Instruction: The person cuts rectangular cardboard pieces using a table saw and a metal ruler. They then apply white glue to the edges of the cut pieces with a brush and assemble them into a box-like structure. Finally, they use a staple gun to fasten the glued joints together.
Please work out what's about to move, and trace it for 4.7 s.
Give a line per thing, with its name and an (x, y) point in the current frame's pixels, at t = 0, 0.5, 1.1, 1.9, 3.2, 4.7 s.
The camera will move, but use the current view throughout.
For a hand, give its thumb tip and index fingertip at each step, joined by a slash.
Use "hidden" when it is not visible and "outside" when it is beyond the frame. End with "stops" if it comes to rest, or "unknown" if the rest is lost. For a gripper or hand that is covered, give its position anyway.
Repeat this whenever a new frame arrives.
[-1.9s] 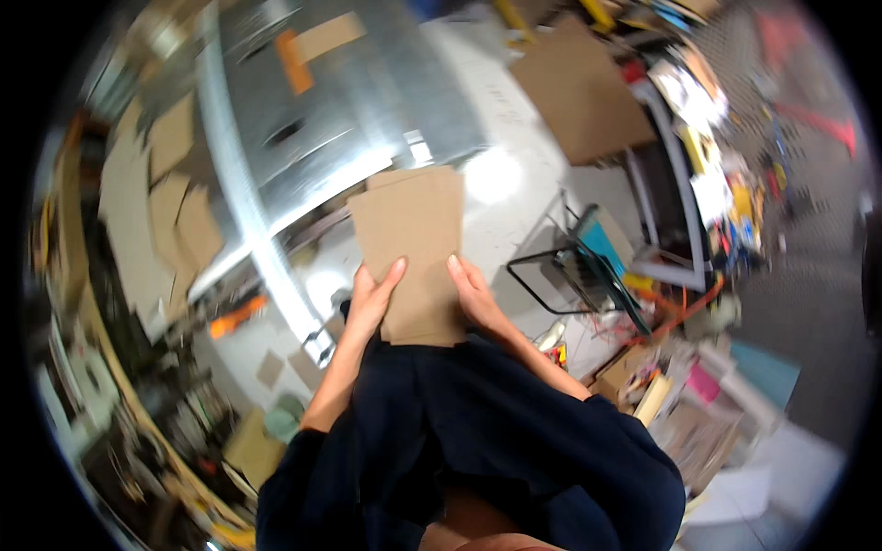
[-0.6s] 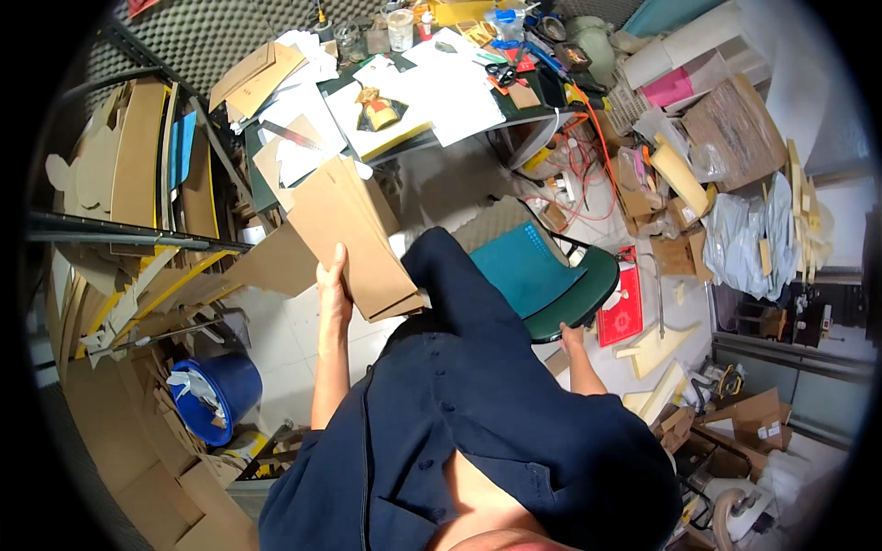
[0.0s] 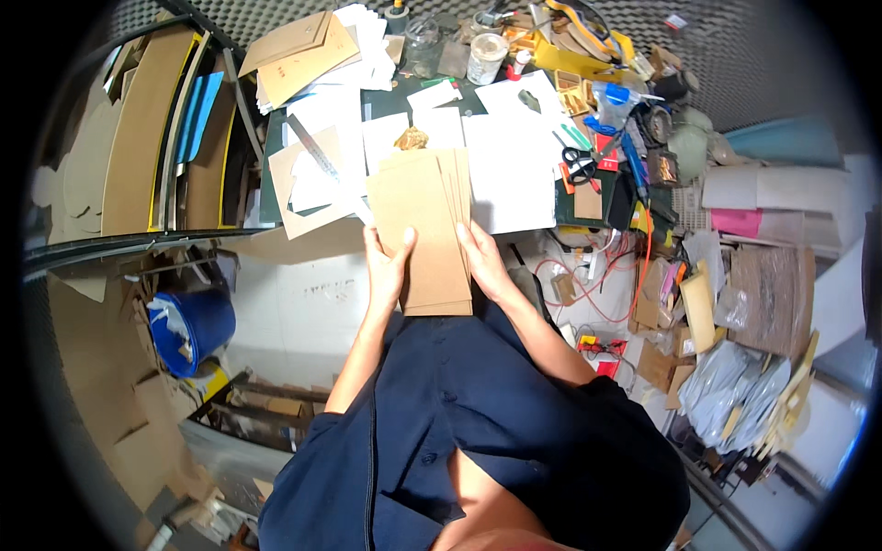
stack of short brown cardboard pieces: (420, 241) (377, 191) (407, 184) (406, 191) (414, 183) (383, 181)
stack of long brown cardboard pieces: (448, 186) (427, 117) (446, 54) stops
clear round jar lid: (488, 48) (488, 48) (487, 46) (487, 45) (501, 23) (546, 100)
left hand: (410, 231)/(391, 216) (350, 187)/(344, 194) (387, 176)/(380, 175) (385, 183)/(377, 185) (399, 175)/(377, 176) (360, 145)/(335, 151)
right hand: (460, 226)/(444, 218) (423, 152)/(422, 157) (483, 61)/(480, 53) (491, 65)/(480, 42) (505, 18)/(505, 28) (557, 95)/(551, 103)

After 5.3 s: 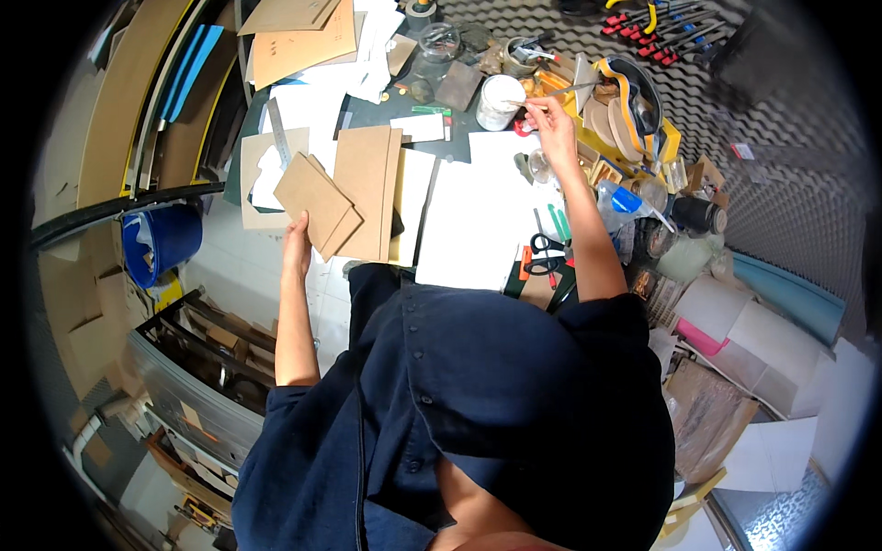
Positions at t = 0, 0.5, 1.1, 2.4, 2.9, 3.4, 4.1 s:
stack of short brown cardboard pieces: (317, 202) (324, 172) stops
wooden-handled glue brush: (524, 105) (513, 126) (508, 127) (517, 120) (535, 113) (530, 120) (546, 110)
left hand: (305, 211)/(313, 208) (314, 177)/(312, 178) (512, 140)/(490, 97) stops
right hand: (530, 106)/(528, 104) (519, 132)/(522, 131) (515, 135)/(519, 131) (515, 119)/(528, 119) (545, 99)/(549, 100) (537, 123)/(540, 116) (556, 98)/(552, 105)

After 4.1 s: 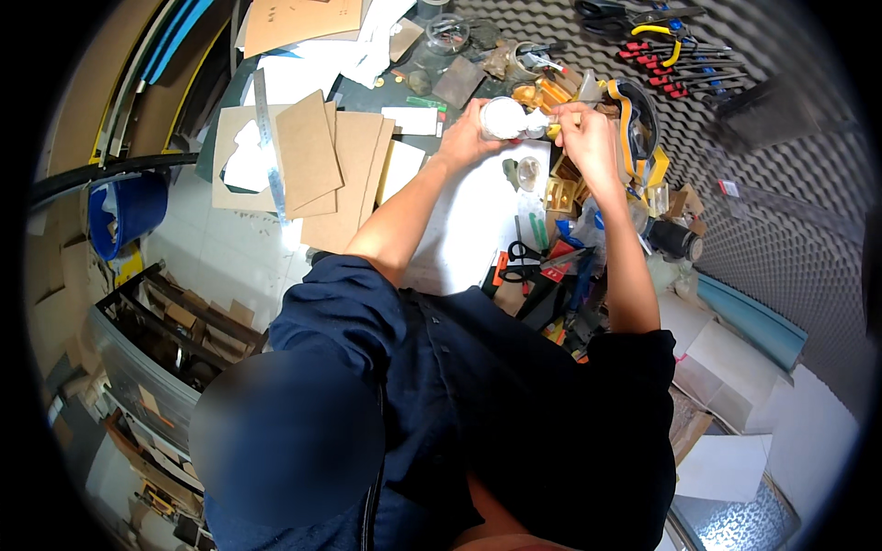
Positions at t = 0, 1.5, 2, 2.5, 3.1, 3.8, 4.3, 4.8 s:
stack of short brown cardboard pieces: (309, 152) (309, 152) (309, 152) (310, 151) (295, 207) (366, 301) (399, 333) (399, 308)
wooden-handled glue brush: (549, 123) (553, 131) (578, 151) (577, 275) (539, 332) (529, 337) (484, 341) (456, 332)
left hand: (504, 146)/(488, 105) (501, 144)/(486, 102) (500, 139)/(488, 97) (302, 136)/(268, 137) (256, 204)/(262, 176) (356, 301)/(351, 273) (394, 322)/(394, 310) (397, 303)/(392, 295)
right hand: (563, 113)/(556, 119) (566, 127)/(557, 126) (603, 158)/(588, 149) (594, 296)/(581, 280) (548, 363)/(544, 345) (527, 358)/(529, 345) (493, 363)/(489, 351) (464, 355)/(463, 344)

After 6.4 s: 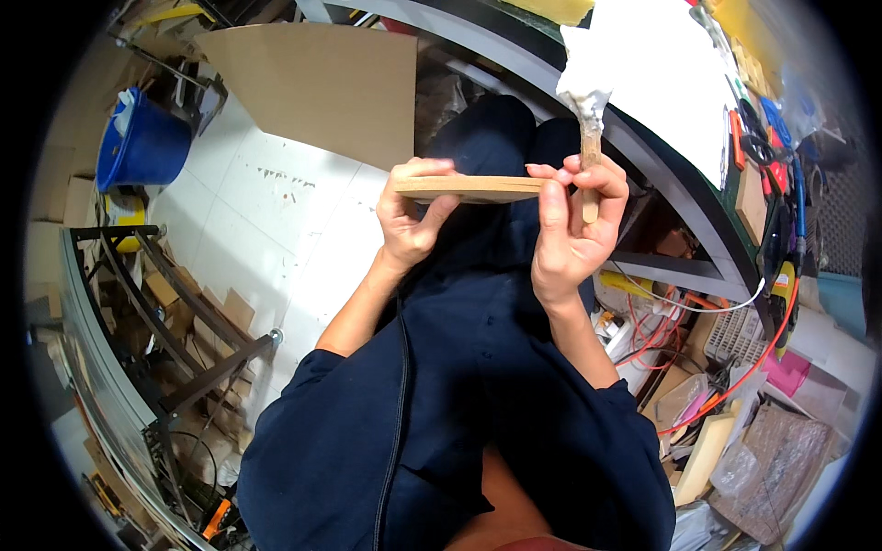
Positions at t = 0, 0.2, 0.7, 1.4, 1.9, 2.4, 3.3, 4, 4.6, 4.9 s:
stack of short brown cardboard pieces: (471, 187) (470, 189) (470, 188) (479, 185) (457, 177) (469, 187) (495, 185) stops
wooden-handled glue brush: (590, 131) (587, 125) (583, 124) (585, 114) (538, 98) (555, 109) (610, 247) (593, 242) (581, 253) (608, 235)
left hand: (460, 194)/(440, 165) (460, 193)/(441, 179) (458, 196)/(436, 177) (460, 196)/(450, 175) (376, 153)/(402, 168) (413, 179)/(420, 166) (479, 202)/(491, 167) (485, 202)/(497, 172) stops
right hand: (552, 187)/(579, 174) (547, 181)/(582, 165) (558, 182)/(582, 155) (558, 177)/(576, 156) (517, 174)/(517, 153) (527, 178)/(531, 164) (614, 298)/(638, 281) (601, 268)/(623, 272) (576, 290)/(609, 284) (615, 253)/(635, 256)

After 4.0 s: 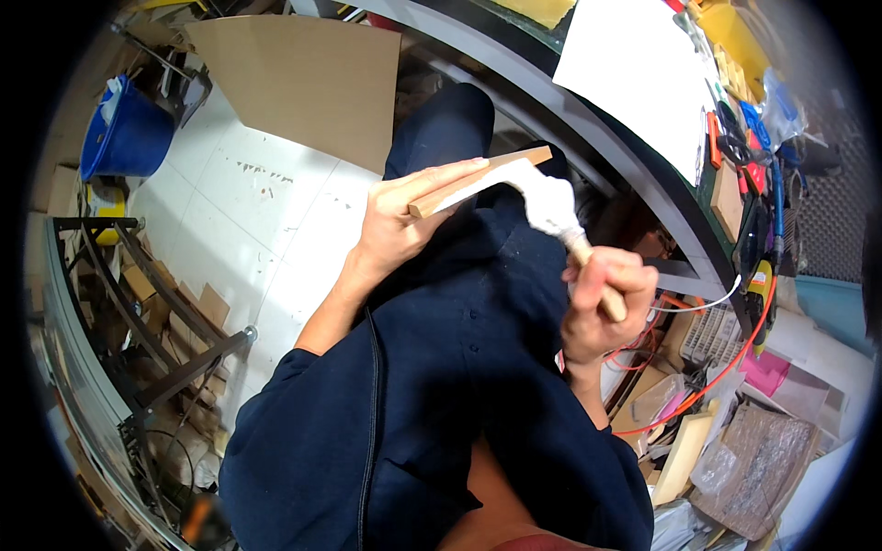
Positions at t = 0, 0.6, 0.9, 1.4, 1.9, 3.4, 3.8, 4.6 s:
stack of short brown cardboard pieces: (480, 182) (476, 176) (476, 178) (483, 180) (487, 181) (495, 185) (497, 181) (399, 151)
wooden-handled glue brush: (572, 237) (559, 248) (587, 230) (601, 224) (524, 271) (577, 248) (553, 260) (626, 187)
left hand: (462, 196)/(475, 166) (463, 195)/(476, 159) (463, 198)/(476, 162) (465, 200)/(479, 165) (469, 203)/(483, 166) (477, 201)/(492, 169) (481, 199)/(490, 169) (375, 152)/(377, 126)
right hand: (579, 263)/(602, 267) (554, 285)/(588, 279) (593, 248)/(614, 252) (605, 243)/(624, 249) (534, 296)/(561, 296) (585, 269)/(601, 280) (560, 285)/(583, 285) (625, 228)/(622, 209)

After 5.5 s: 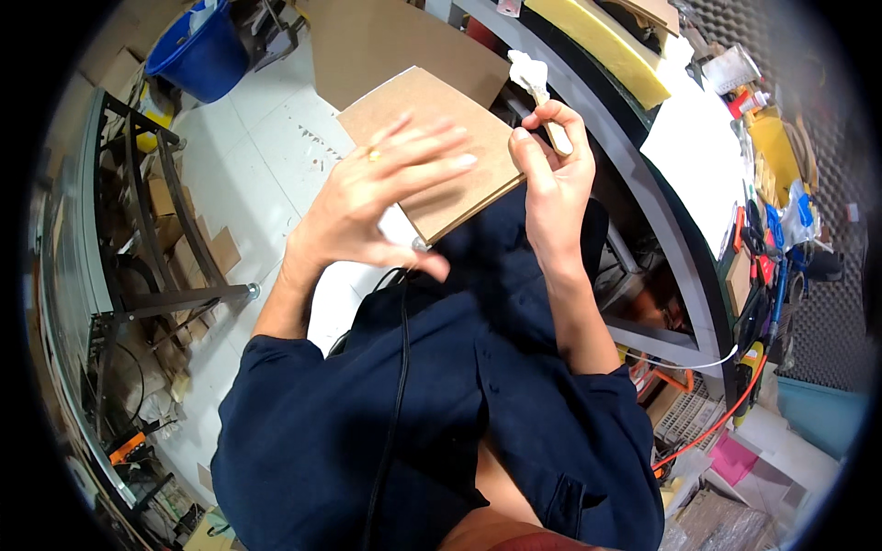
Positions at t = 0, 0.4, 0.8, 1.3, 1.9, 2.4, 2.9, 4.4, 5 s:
stack of short brown cardboard pieces: (434, 149) (459, 175) (463, 183) (467, 178) (452, 156) (472, 152) (477, 154) (479, 153) (481, 139)
wooden-handled glue brush: (542, 99) (551, 100) (544, 119) (543, 115) (587, 204) (615, 216) (542, 253) (586, 220) (519, 260)
left hand: (436, 218)/(458, 151) (426, 199)/(451, 162) (432, 194)/(450, 163) (447, 198)/(466, 165) (433, 170)/(452, 141) (440, 165)/(463, 139) (452, 171)/(472, 140) (456, 166)/(474, 138) (459, 163)/(477, 125)
right hand: (518, 136)/(537, 111) (549, 140)/(542, 126) (559, 148)/(536, 142) (563, 140)/(538, 134) (601, 243)/(610, 212) (639, 253)/(636, 225) (569, 266)/(582, 257) (595, 242)/(615, 235) (522, 287)/(544, 280)

